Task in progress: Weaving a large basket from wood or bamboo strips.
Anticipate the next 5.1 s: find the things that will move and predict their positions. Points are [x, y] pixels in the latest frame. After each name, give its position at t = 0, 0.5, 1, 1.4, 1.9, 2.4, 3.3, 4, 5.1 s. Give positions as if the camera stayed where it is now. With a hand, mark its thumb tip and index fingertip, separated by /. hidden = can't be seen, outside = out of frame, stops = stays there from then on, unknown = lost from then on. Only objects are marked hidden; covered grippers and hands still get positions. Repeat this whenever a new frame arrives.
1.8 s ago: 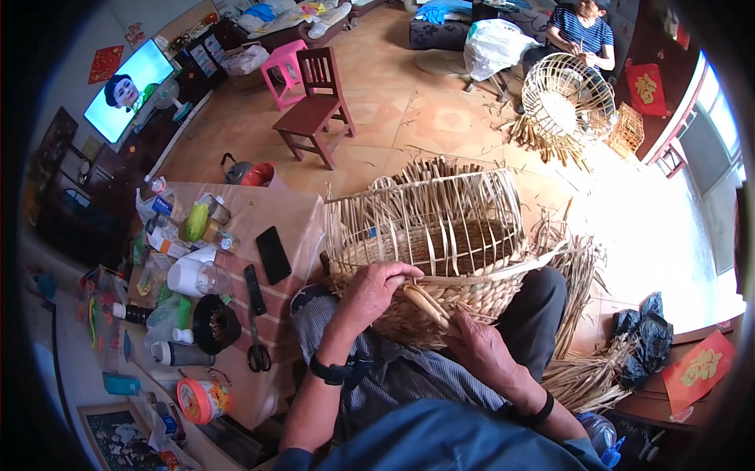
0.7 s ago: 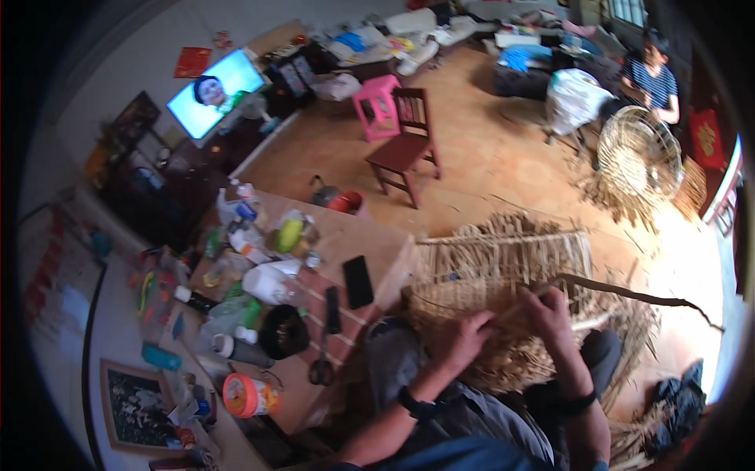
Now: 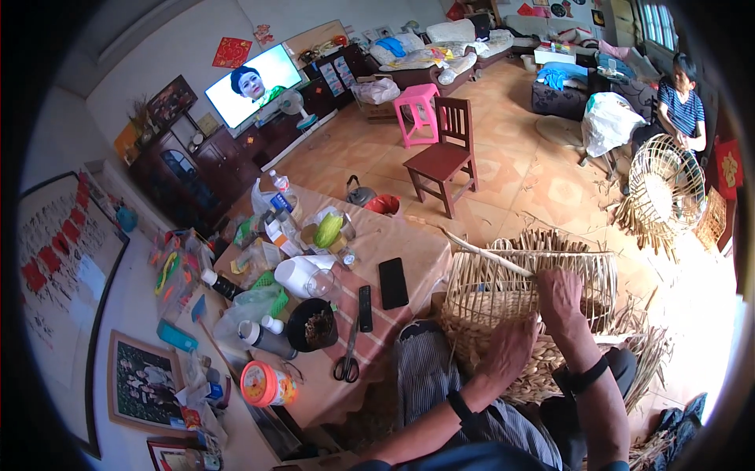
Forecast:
long dried weaving strip: [495, 259] [480, 273] [503, 272] [523, 292] [526, 302] [530, 314] [556, 326] [590, 345] [619, 300]
left hand: [532, 333]/[532, 314] [538, 327]/[533, 322] [539, 326]/[530, 329] [539, 325]/[533, 323] [536, 327]/[534, 323] [530, 347]/[540, 328] [534, 341]/[543, 329] [534, 336]/[540, 329] [533, 342]/[526, 335]
right hand: [540, 278]/[544, 286] [545, 291]/[541, 293] [549, 310]/[554, 288] [573, 298]/[577, 297] [560, 360]/[567, 352] [563, 342]/[563, 353] [600, 331]/[586, 353] [571, 369]/[573, 363] [647, 342]/[631, 342]

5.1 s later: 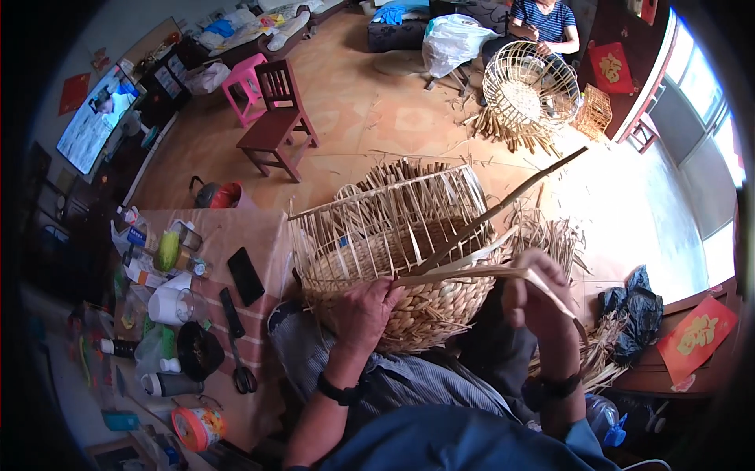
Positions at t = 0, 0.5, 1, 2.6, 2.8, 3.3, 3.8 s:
long dried weaving strip: [490, 214] [425, 207] [407, 165] [450, 294] [450, 291] [446, 296] [462, 294]
left hand: [400, 290]/[390, 285] [399, 287]/[389, 283] [405, 278]/[400, 282] [415, 276]/[408, 283] [417, 276]/[411, 282] [397, 289]/[404, 281] [413, 287]/[422, 269]
right hand: [539, 259]/[516, 264] [397, 275]/[403, 269] [401, 224]/[403, 228] [468, 231]/[468, 243] [458, 249]/[461, 254] [513, 264]/[505, 278] [529, 278]/[522, 277]

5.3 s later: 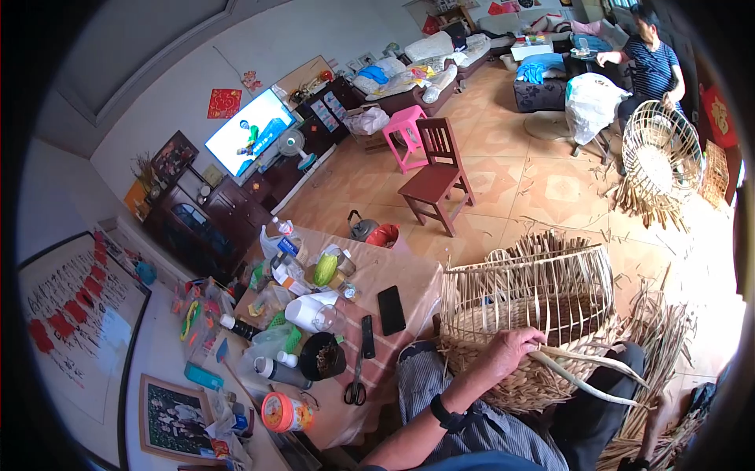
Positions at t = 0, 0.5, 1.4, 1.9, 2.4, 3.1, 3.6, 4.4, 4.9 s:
large half-woven straw basket: [527, 320] [535, 319] [534, 320] [532, 319] [529, 313] [555, 318] [539, 316] [530, 315] [526, 324]
tied bundle of dried straw strips: [631, 447] [631, 447] [631, 447] [641, 437] [639, 437] [646, 439] [651, 429] stops
long dried weaving strip: [584, 385] [582, 388] [582, 386] [581, 386] [576, 384] [573, 391] [580, 384] [551, 364] [555, 365]
flat pale straw strip: hidden hidden hidden hidden hidden hidden [677, 303] [595, 350] [621, 354]
left hand: [536, 347]/[543, 338] [528, 346]/[536, 339] [531, 347]/[538, 339] [530, 347]/[531, 341] [523, 349]/[528, 344] [513, 343]/[520, 338] [528, 344]/[529, 338] [530, 348]/[529, 333] [529, 351]/[529, 346]
right hand: [652, 405]/[652, 407] [591, 460]/[595, 453] [600, 450]/[595, 452] [611, 445]/[610, 444] [602, 452]/[598, 454] [592, 452]/[591, 457] [683, 328]/[682, 317] [569, 358]/[573, 354] [570, 355]/[578, 344]

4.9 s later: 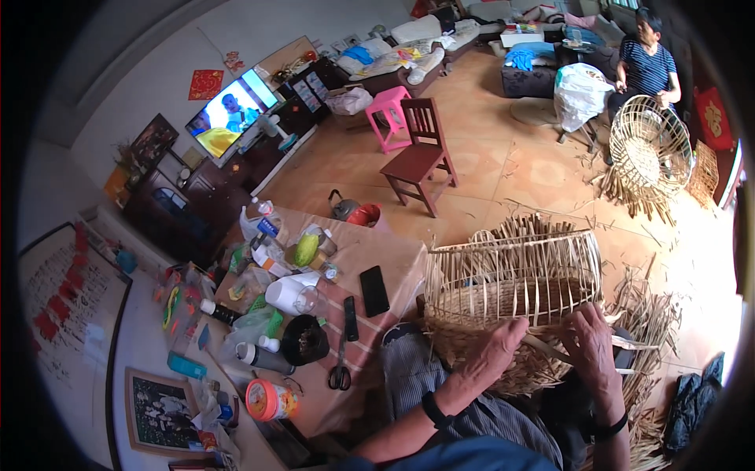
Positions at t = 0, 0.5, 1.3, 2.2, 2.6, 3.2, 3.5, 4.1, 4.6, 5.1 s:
long dried weaving strip: [545, 349] [545, 352] [547, 354] [636, 341] [523, 256] [567, 228] [525, 236] [522, 249] [546, 297] [545, 323]
flat pale straw strip: [613, 339] [606, 340] [588, 335] [584, 334] [615, 337] [618, 336] [618, 336] [618, 336] hidden hidden
left hand: [518, 334]/[518, 329] [527, 327]/[535, 312] [528, 325]/[533, 320] [527, 342]/[533, 326] [520, 330]/[528, 323] [518, 339]/[520, 303] [518, 338]/[527, 306] [535, 319]/[533, 307] [539, 321]/[533, 312] [521, 327]/[531, 320]
right hand: [560, 339]/[568, 328] [564, 348]/[569, 335] [551, 371]/[559, 373] [657, 337]/[638, 348] [535, 315]/[537, 319] [530, 262]/[525, 259] [528, 268]/[529, 270] [536, 273]/[538, 270] [567, 327]/[572, 323] [553, 352]/[551, 360]

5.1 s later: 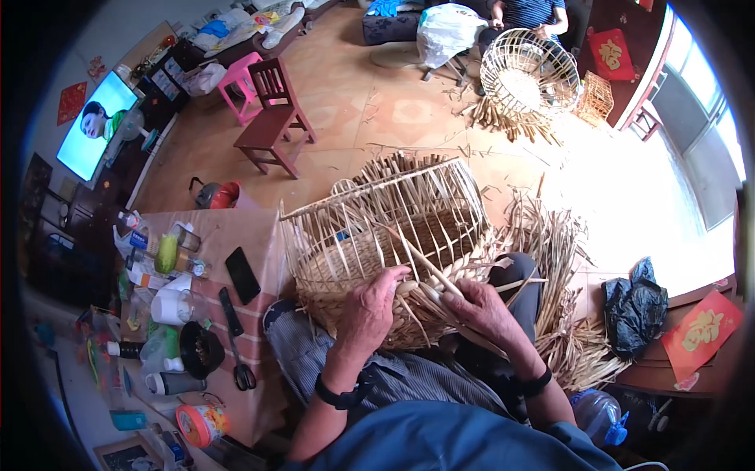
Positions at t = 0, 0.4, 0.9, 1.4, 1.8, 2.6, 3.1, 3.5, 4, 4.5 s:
large half-woven straw basket: [387, 250] [386, 250] [386, 250] [382, 247] [377, 254] [377, 259] [375, 258] [381, 255] [380, 257] [371, 254]
long dried weaving strip: [427, 265] [472, 266] [481, 261] [508, 249] hidden hidden hidden hidden hidden hidden
left hand: [395, 279]/[405, 268] [394, 277]/[402, 267] [392, 280]/[402, 268] [398, 291]/[398, 265] [409, 295]/[406, 267] [410, 290]/[404, 262] [413, 289]/[410, 265] [430, 264]/[418, 272] [420, 281]/[404, 298] [376, 301]/[368, 310]
right hand: [444, 296]/[446, 304] [509, 250]/[502, 276] [430, 312]/[434, 310] [405, 247]/[415, 243] [404, 247]/[410, 243] [404, 247]/[411, 246] [424, 249]/[417, 232] [457, 249]/[461, 243] [434, 248]/[451, 254] [415, 283]/[409, 266]

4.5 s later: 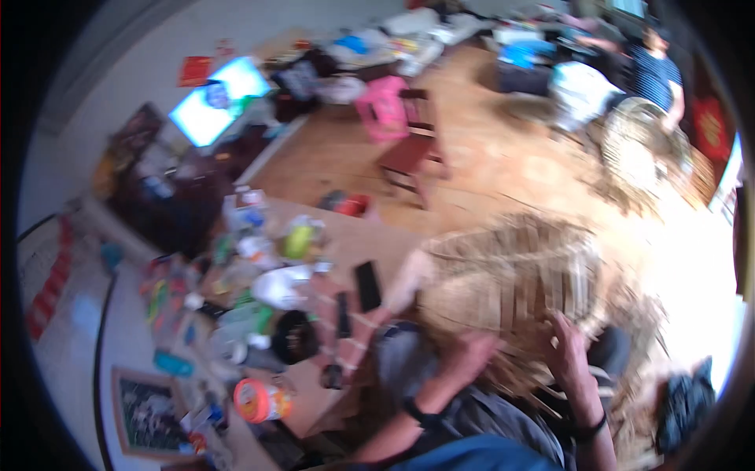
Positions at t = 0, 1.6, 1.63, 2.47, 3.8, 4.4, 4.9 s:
large half-woven straw basket: [510, 300] [581, 302] [580, 302] [569, 298] [542, 293] [543, 299] [543, 301]
tied bundle of dried straw strips: hidden [628, 406] [629, 398] [631, 373] [631, 373] [625, 379] [621, 381]
left hand: [498, 343]/[488, 349] [531, 337]/[547, 335] [530, 337]/[547, 334] [508, 340]/[521, 336] [469, 341]/[482, 339] [452, 339]/[458, 328] [455, 332]/[459, 323]
right hand: [539, 334]/[540, 319] [636, 414]/[642, 403] [641, 405]/[648, 395] [550, 415]/[554, 409] [603, 432]/[598, 433] [605, 420]/[607, 418] [526, 463]/[525, 462]

